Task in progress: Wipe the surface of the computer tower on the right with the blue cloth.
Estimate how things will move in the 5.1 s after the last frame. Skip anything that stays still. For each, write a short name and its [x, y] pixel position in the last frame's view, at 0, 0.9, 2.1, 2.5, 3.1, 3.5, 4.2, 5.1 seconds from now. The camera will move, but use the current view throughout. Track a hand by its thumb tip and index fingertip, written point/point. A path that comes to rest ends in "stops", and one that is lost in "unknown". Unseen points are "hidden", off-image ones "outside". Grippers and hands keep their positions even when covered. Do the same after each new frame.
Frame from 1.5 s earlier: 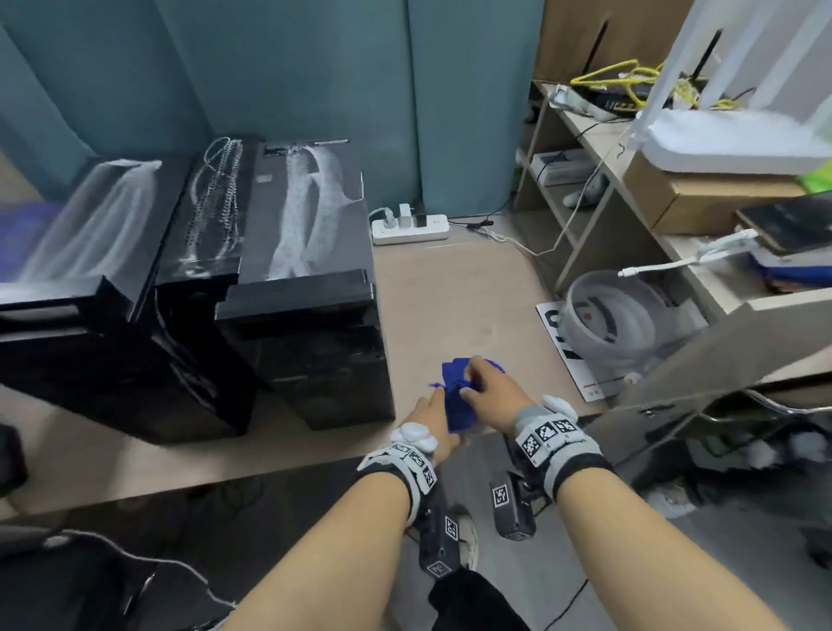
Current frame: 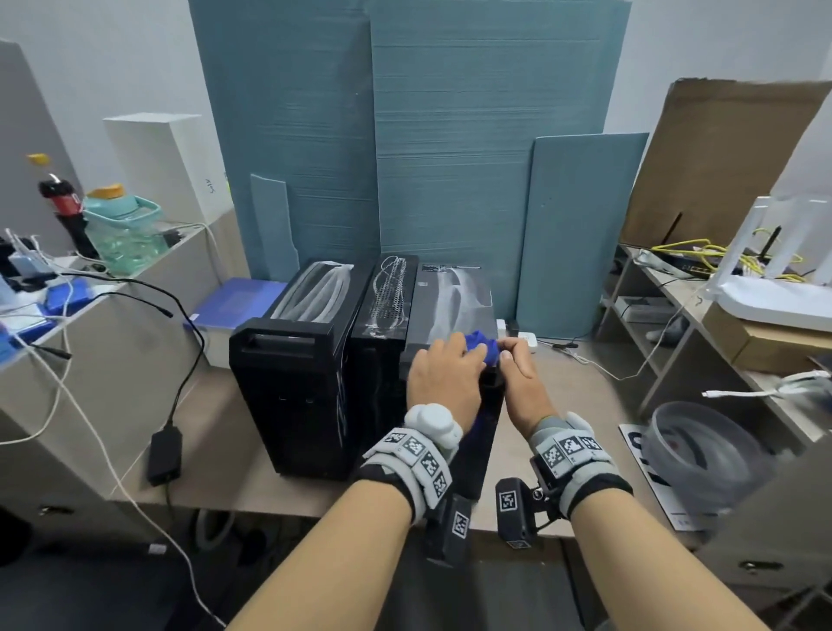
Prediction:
blue cloth: [482, 347] [381, 463] [408, 382] [409, 383] [411, 382] [457, 392] [433, 393] [442, 418]
left hand: [475, 365]/[475, 361] [476, 416]/[480, 392] [422, 405]/[431, 371] [432, 399]/[429, 370] [432, 403]/[438, 371] [468, 418]/[485, 378] [438, 436]/[448, 376] [435, 449]/[465, 408]

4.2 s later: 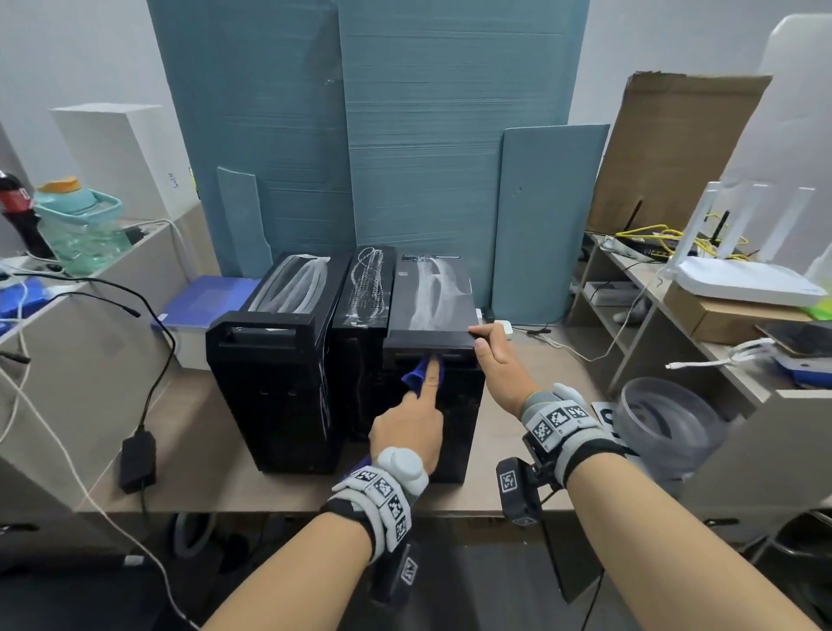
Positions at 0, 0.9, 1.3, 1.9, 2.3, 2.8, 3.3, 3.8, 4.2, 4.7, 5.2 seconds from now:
blue cloth: [417, 377] [427, 402] [357, 375] [375, 392] [415, 333] [517, 288] [523, 326] [577, 334] [518, 340] [589, 329] [484, 341]
black computer tower with grey top and vented side: [433, 354] [433, 354] [427, 357] [427, 359] [466, 365] [502, 365] [495, 368] [495, 366] [518, 368] [506, 363] [513, 370]
left hand: [423, 419]/[431, 359] [421, 433]/[449, 391] [362, 417]/[374, 364] [374, 434]/[391, 387] [414, 370]/[425, 324] [513, 312]/[515, 277] [516, 339]/[505, 315] [571, 338]/[575, 332] [515, 305]/[520, 305] [584, 332]/[594, 323] [474, 296]/[473, 293]
right hand: [479, 340]/[470, 333] [477, 343]/[471, 334] [434, 335]/[432, 334] [429, 355]/[426, 337] [534, 358]/[503, 339] [567, 322]/[590, 318] [552, 342]/[592, 319] [610, 326]/[620, 311] [617, 327]/[616, 297] [609, 328]/[617, 300] [612, 325]/[620, 307]

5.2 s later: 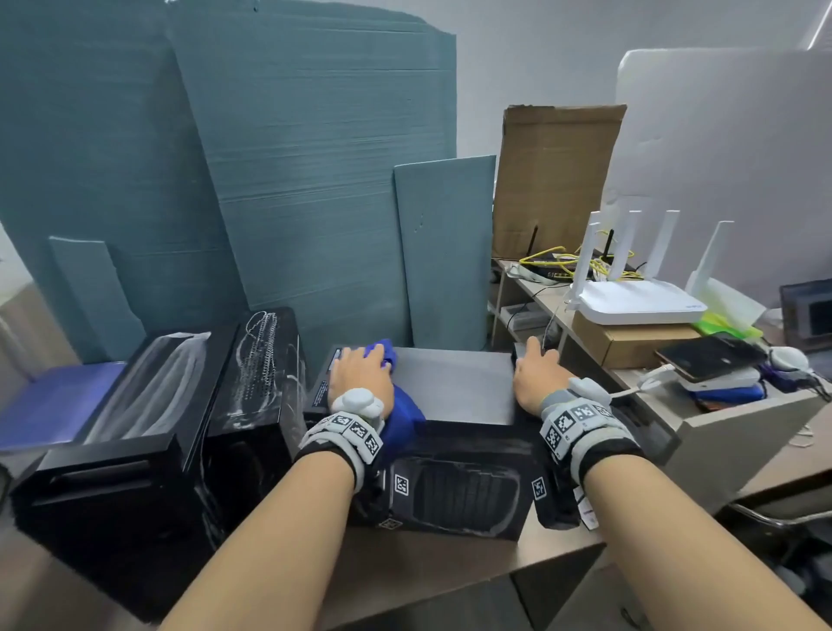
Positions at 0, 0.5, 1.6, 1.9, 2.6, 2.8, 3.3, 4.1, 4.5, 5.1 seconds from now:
blue cloth: [399, 410] [422, 416] [512, 386] [461, 447] [493, 418] [462, 409] [364, 401] [379, 415] [374, 413] [396, 415]
black computer tower with grey top and vented side: [435, 436] [428, 429] [419, 426] [419, 429] [419, 427] [428, 429] [433, 429] [426, 431] stops
left hand: [381, 361]/[380, 356] [405, 368]/[402, 350] [512, 380]/[519, 380] [504, 403]/[521, 405] [493, 371]/[501, 356] [451, 366]/[460, 360] [345, 361]/[330, 353] [340, 371]/[339, 369] [353, 365]/[357, 361] [395, 369]/[399, 362]
right hand: [526, 373]/[532, 349] [523, 360]/[532, 341] [532, 377]/[533, 339] [528, 379]/[536, 342] [512, 366]/[534, 348] [515, 370]/[531, 342] [510, 368]/[505, 333] [441, 372]/[440, 350] stops

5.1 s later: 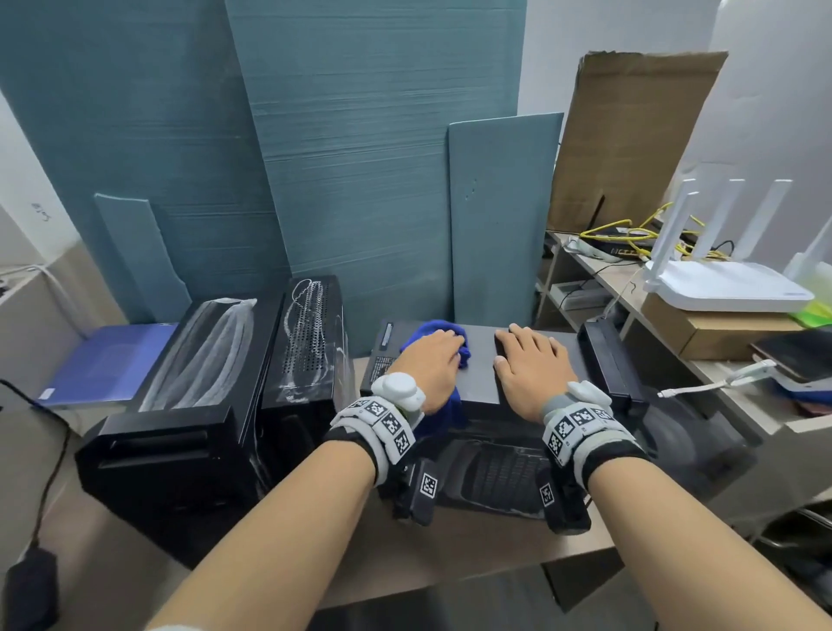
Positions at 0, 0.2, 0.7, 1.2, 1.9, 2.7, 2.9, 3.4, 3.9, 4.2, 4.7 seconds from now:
blue cloth: [452, 397] [421, 392] [434, 357] [478, 389] [582, 355] [523, 388] [562, 393] [539, 393] [455, 384] [406, 381] [393, 400]
black computer tower with grey top and vented side: [478, 416] [478, 416] [478, 416] [478, 416] [478, 416] [478, 416] [478, 416] [478, 416] [478, 416] [496, 423] [503, 429]
left hand: [453, 349]/[456, 341] [413, 340]/[412, 339] [431, 345]/[417, 334] [476, 342]/[467, 338] [594, 372]/[584, 362] [530, 422]/[515, 377] [565, 423]/[549, 378] [539, 418]/[522, 378] [464, 406]/[442, 359] [417, 398]/[386, 369] [410, 407]/[370, 412]
right hand: [501, 354]/[500, 336] [506, 355]/[502, 334] [522, 357]/[518, 322] [622, 348]/[621, 329] [617, 344]/[612, 322] [606, 349]/[614, 326] [604, 349]/[612, 324] [592, 355]/[609, 322] [593, 384]/[613, 345] [596, 387]/[615, 351] [602, 383]/[643, 360]

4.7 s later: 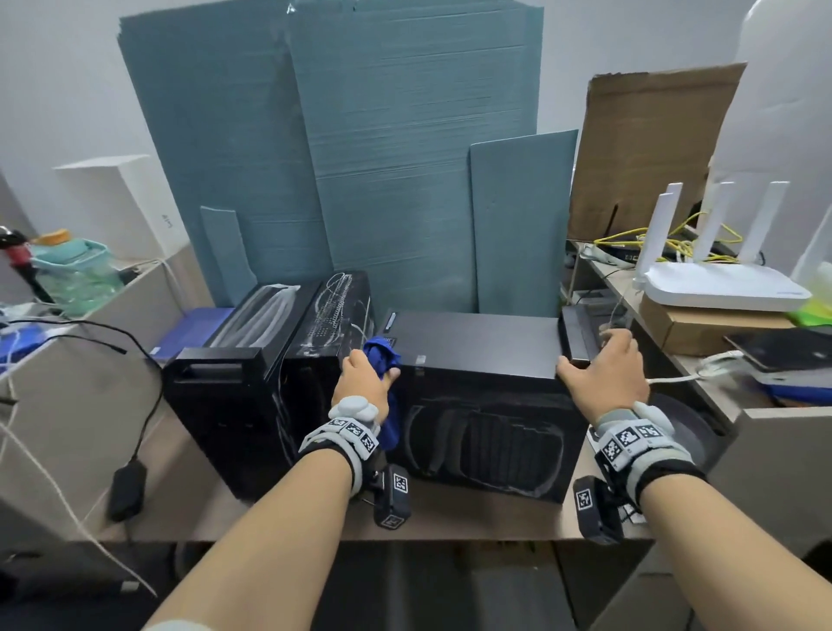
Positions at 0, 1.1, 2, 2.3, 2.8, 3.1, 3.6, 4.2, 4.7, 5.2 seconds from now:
blue cloth: [383, 362] [403, 339] [412, 344] [411, 358] [414, 366] [410, 356] [453, 342] [408, 342] [431, 356] [440, 336]
black computer tower with grey top and vented side: [481, 401] [482, 369] [481, 368] [479, 375] [475, 383] stops
left hand: [396, 368]/[364, 369] [411, 332]/[379, 336] [408, 324]/[380, 331] [407, 340]/[385, 348] [410, 352]/[391, 359] [415, 357]/[384, 349] [480, 352]/[476, 333] [433, 343]/[420, 332] [425, 343]/[412, 331] [464, 339]/[458, 326]
right hand: [562, 359]/[603, 342] [548, 293]/[570, 313] [517, 292]/[527, 297] [510, 310]/[520, 318] [504, 326]/[525, 336] [514, 322]/[524, 335] [508, 353]/[527, 332] [506, 355]/[525, 332] [506, 353]/[524, 330] [516, 356]/[527, 333]

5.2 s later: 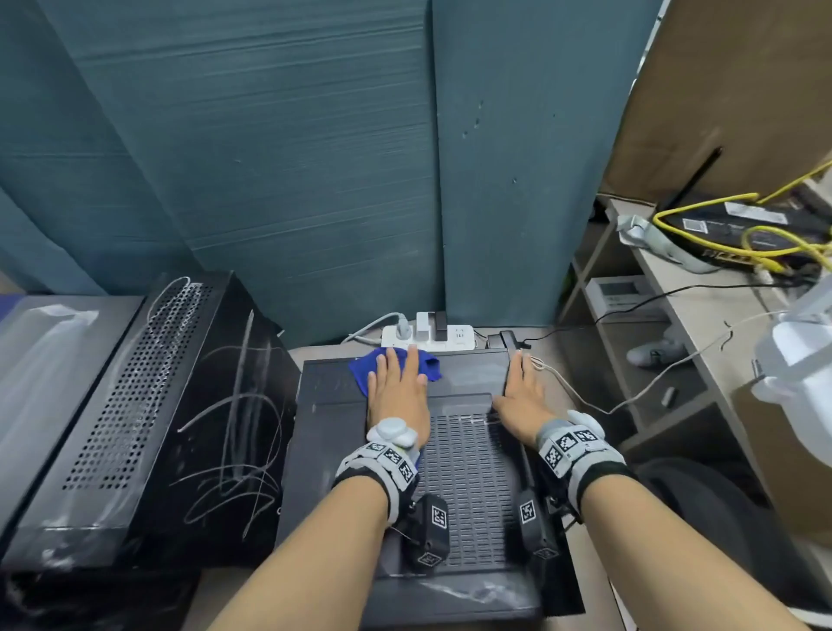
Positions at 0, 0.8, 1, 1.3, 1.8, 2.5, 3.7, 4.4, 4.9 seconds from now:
blue cloth: [377, 367] [500, 382] [510, 384] [484, 404] [480, 417] [517, 459] [381, 488] [361, 491] [348, 464]
left hand: [414, 375]/[407, 346] [496, 377]/[510, 357] [514, 386]/[525, 371] [492, 403]/[486, 396] [497, 400]/[474, 391] [541, 474]/[504, 437] [364, 433]/[383, 408] [339, 435]/[319, 404] [332, 405]/[310, 377]
right hand: [495, 399]/[514, 354] [519, 404]/[513, 378] [523, 406]/[516, 379] [522, 400]/[516, 374] [528, 404]/[518, 384] [532, 412]/[516, 394] [435, 414]/[443, 359] stops

